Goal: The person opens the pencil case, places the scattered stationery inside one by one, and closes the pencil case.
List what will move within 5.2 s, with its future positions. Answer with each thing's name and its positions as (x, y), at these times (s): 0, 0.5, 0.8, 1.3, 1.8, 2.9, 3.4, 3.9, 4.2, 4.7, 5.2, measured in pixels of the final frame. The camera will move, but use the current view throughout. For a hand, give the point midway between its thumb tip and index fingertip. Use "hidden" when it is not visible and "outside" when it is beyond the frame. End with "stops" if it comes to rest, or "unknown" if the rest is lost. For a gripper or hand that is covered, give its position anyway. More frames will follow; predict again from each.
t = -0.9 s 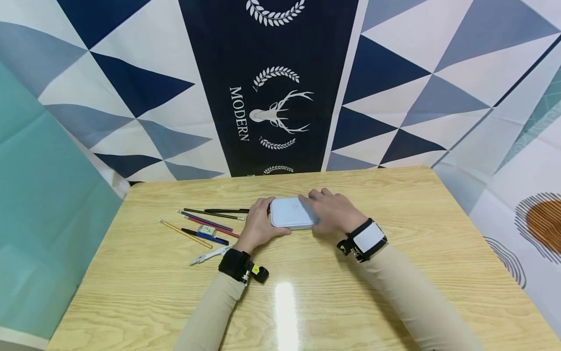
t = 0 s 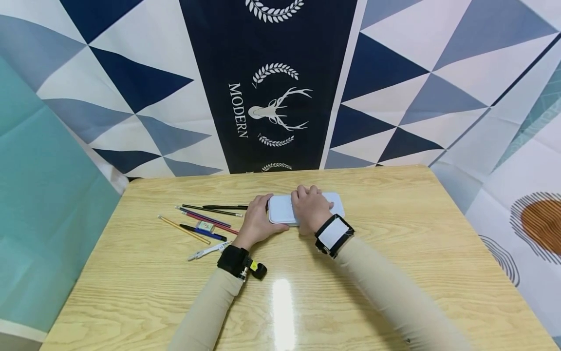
light blue pencil case: (304, 210) (305, 209) (306, 209) (306, 209) (306, 208) (303, 208) (303, 208) (303, 206) (304, 203) (303, 199) (302, 197)
right hand: (309, 210) (306, 210) (305, 202) (305, 201) (304, 204) (309, 207) (310, 209) (315, 193) (315, 185) (315, 177) (312, 170)

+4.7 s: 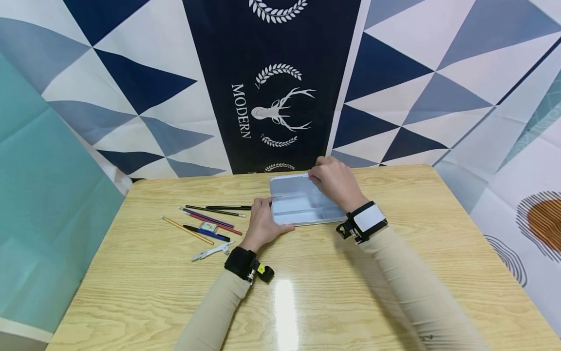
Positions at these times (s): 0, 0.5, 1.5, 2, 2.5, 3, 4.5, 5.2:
right hand: (318, 177) (316, 170) (310, 176) (310, 176) (313, 171) (334, 165) (348, 190) (346, 197)

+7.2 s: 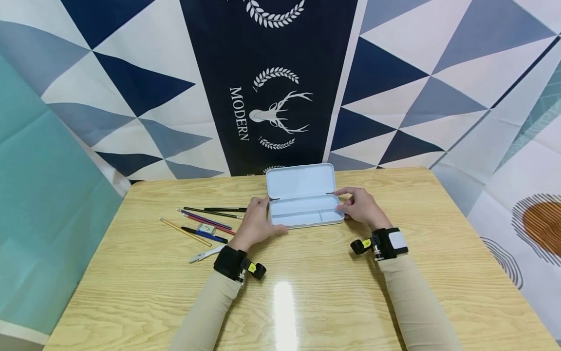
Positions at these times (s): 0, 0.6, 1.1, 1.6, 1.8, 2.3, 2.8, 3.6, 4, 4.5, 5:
left hand: (288, 210) (280, 196) (250, 193) (220, 195) (221, 198) (227, 207) (228, 208) (227, 212) (227, 211) (227, 206) (230, 205)

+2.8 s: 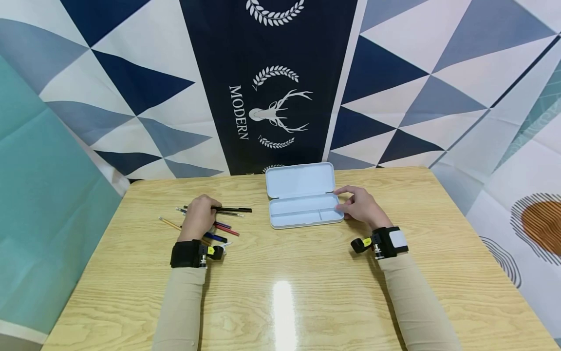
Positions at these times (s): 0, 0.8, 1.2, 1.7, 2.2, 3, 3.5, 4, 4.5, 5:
black pen: (230, 210) (229, 211) (229, 210) (229, 202) (232, 200) (242, 195) (257, 196) (278, 195) (296, 193) (300, 202)
left hand: (228, 208) (227, 211) (227, 210) (227, 205) (229, 204) (237, 198) (252, 199) (272, 197) (288, 196) (294, 203)

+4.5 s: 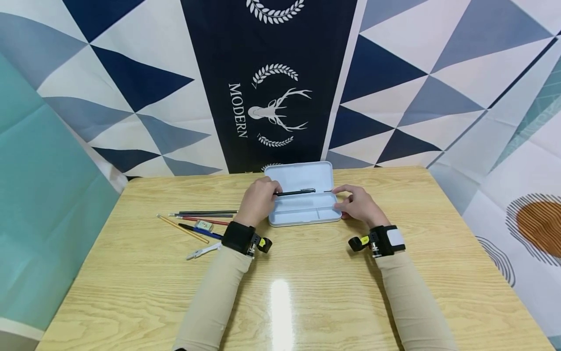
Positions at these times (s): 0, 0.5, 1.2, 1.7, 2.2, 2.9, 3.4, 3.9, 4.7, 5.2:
black pen: (295, 192) (299, 201) (302, 207) stops
left hand: (287, 194) (292, 202) (296, 207) (295, 208) (296, 200) (286, 203) (269, 208) (240, 208) (207, 198) (205, 206)

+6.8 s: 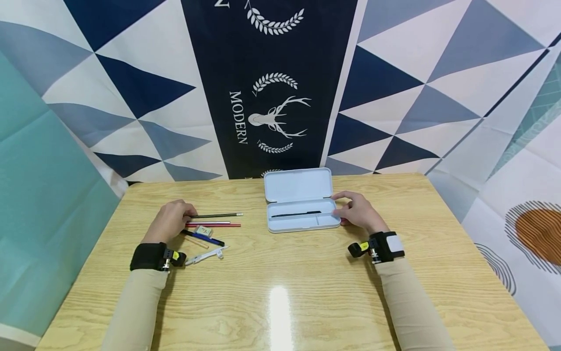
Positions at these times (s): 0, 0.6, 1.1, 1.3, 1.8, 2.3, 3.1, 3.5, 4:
dark pencil with white eraser tip: (212, 215) (215, 211) (212, 204) (215, 205) (227, 204) (246, 203) (269, 203) (283, 204) (296, 207)
left hand: (202, 216) (203, 215) (197, 204) (200, 204) (212, 203) (231, 202) (254, 202) (266, 202) (278, 205)

